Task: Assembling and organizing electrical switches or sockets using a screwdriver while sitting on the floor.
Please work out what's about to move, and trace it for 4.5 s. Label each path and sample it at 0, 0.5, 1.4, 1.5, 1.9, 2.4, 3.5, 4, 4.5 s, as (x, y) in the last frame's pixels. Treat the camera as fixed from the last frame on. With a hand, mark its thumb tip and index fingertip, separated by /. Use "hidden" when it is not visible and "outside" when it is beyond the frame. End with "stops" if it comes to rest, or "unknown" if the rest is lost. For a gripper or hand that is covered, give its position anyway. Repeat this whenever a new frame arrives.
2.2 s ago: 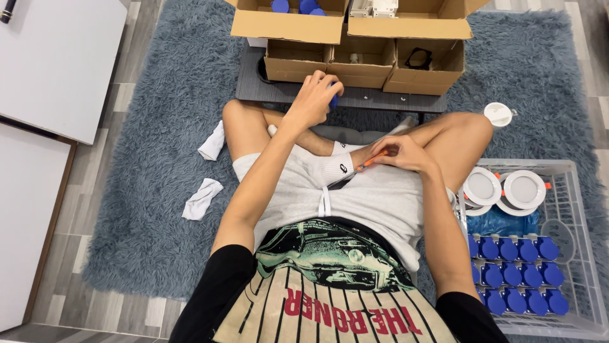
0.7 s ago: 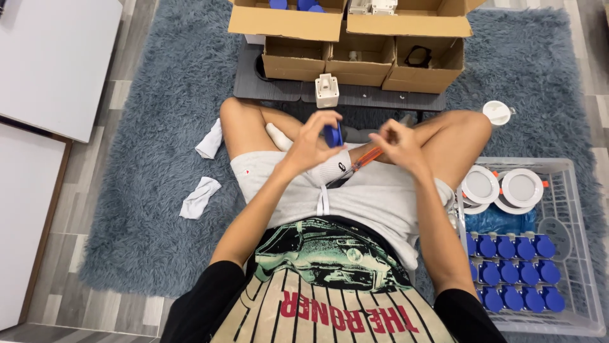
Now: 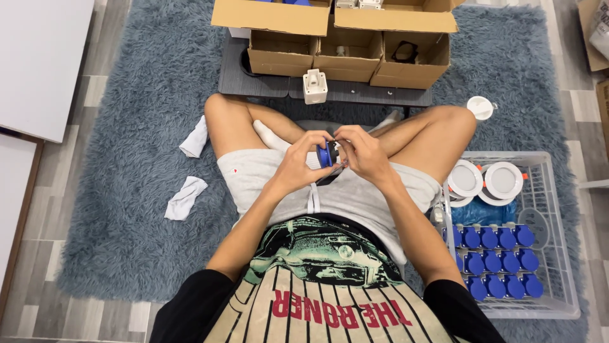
blue-capped socket with black core: (324, 154) (271, 144) (285, 143) (288, 143) (286, 136) (269, 149) (285, 170) (280, 173) (279, 174)
orange-handled screwdriver: (346, 163) (346, 163) (343, 156) (342, 157) (342, 172) (356, 180) (355, 201) (343, 201) (337, 206)
black rubber gasket: (335, 152) (407, 66) hidden hidden hidden hidden hidden hidden hidden
left hand: (337, 165)/(324, 148) (287, 154)/(264, 138) (287, 146)/(285, 130) (286, 145)/(288, 128) (272, 130)/(287, 121) (271, 140)/(277, 136) (297, 165)/(296, 160) (294, 160)/(292, 167) (292, 162)/(288, 172)
right hand: (340, 138)/(336, 137) (426, 74)/(423, 70) (353, 160)/(352, 147) (352, 159)/(352, 148) (341, 177)/(349, 167) (370, 190)/(369, 178) (369, 203)/(369, 192) (361, 204)/(354, 199) (354, 205)/(345, 213)

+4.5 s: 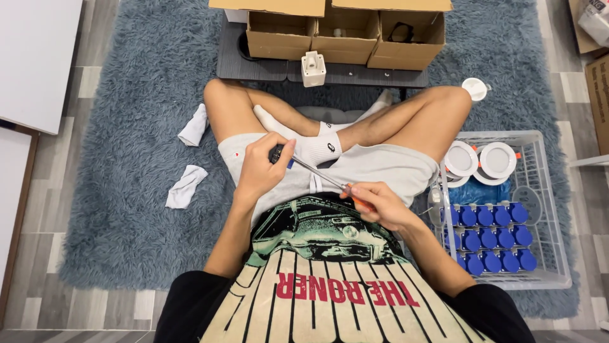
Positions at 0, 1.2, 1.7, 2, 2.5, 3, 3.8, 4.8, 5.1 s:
blue-capped socket with black core: (281, 155) (271, 154) (272, 154) (270, 157) (267, 157) (261, 153) (264, 151) (280, 142) (310, 153)
orange-handled screwdriver: (339, 186) (331, 185) (328, 185) (323, 192) (320, 189) (317, 190) (312, 187) (349, 163) (354, 167)
left hand: (294, 143)/(290, 153) (287, 143)/(283, 151) (284, 144)/(281, 155) (284, 142)/(281, 156) (283, 142)/(280, 155) (276, 139)/(272, 150) (271, 136)/(271, 149) (299, 148)/(288, 128) (310, 143)/(319, 140)
right hand: (354, 188)/(345, 196) (344, 198)/(342, 187) (338, 199)/(339, 187) (341, 195)/(329, 204) (338, 199)/(326, 201) (336, 200)/(326, 196) (329, 195)/(320, 196) (353, 167)/(353, 160) (329, 170)/(331, 142)

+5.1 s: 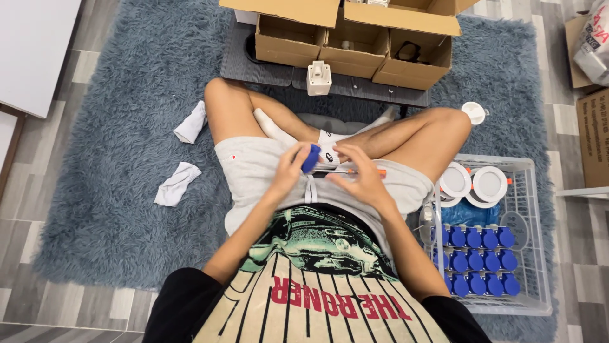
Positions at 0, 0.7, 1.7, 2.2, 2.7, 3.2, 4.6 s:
blue-capped socket with black core: (310, 158) (320, 170) (320, 158) (327, 157) (326, 155) (323, 158) (323, 161)
left hand: (312, 148)/(320, 146) (311, 151)/(323, 158) (317, 151)/(323, 146) (333, 170)/(326, 143) (328, 164)/(321, 146) (320, 156)/(320, 145) (322, 157)/(321, 145)
right hand: (328, 177)/(332, 149) (311, 185)/(320, 153) (316, 170)/(329, 142) (330, 159)/(334, 142) (339, 154)/(333, 143) (326, 165)/(328, 149) (331, 159)/(331, 148)

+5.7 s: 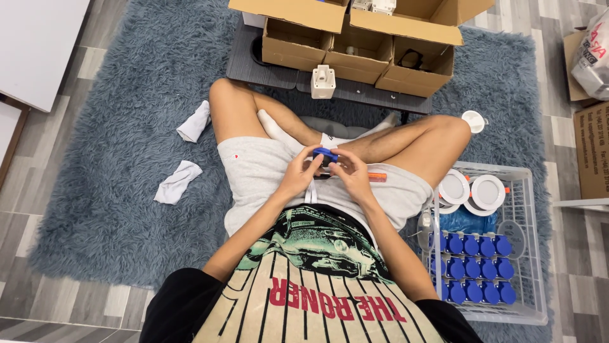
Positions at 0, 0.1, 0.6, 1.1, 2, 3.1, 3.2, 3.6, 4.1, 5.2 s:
blue-capped socket with black core: (325, 157) (324, 157) (324, 156) (310, 8) hidden hidden hidden hidden hidden hidden
white socket housing: (323, 82) (323, 82) (323, 82) (323, 82) (323, 82) (328, 93) (331, 95) (336, 103) stops
left hand: (323, 157)/(321, 145) (322, 157)/(321, 145) (328, 165)/(323, 147) (317, 22)/(306, 4) (297, 46)/(280, 76) (329, 107)/(321, 72) (335, 110)/(326, 77) (342, 116)/(338, 86) (341, 118)/(337, 88) (337, 119)/(336, 89)
right hand: (329, 164)/(332, 148) (327, 166)/(331, 148) (340, 156)/(334, 148) (336, 165)/(355, 175) (339, 168)/(358, 178) (358, 105)/(357, 103) (357, 99)/(356, 95) (338, 95)/(334, 90) (337, 97)/(334, 92) (336, 97)/(332, 95)

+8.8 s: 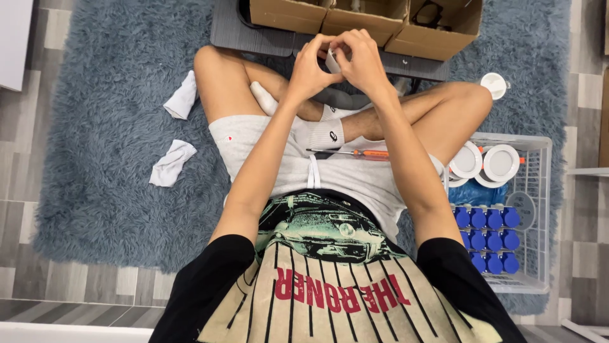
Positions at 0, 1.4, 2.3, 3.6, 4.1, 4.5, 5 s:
right hand: (337, 52)/(333, 49) (350, 57)/(347, 47) (338, 44)/(334, 38) (336, 46)/(334, 42) stops

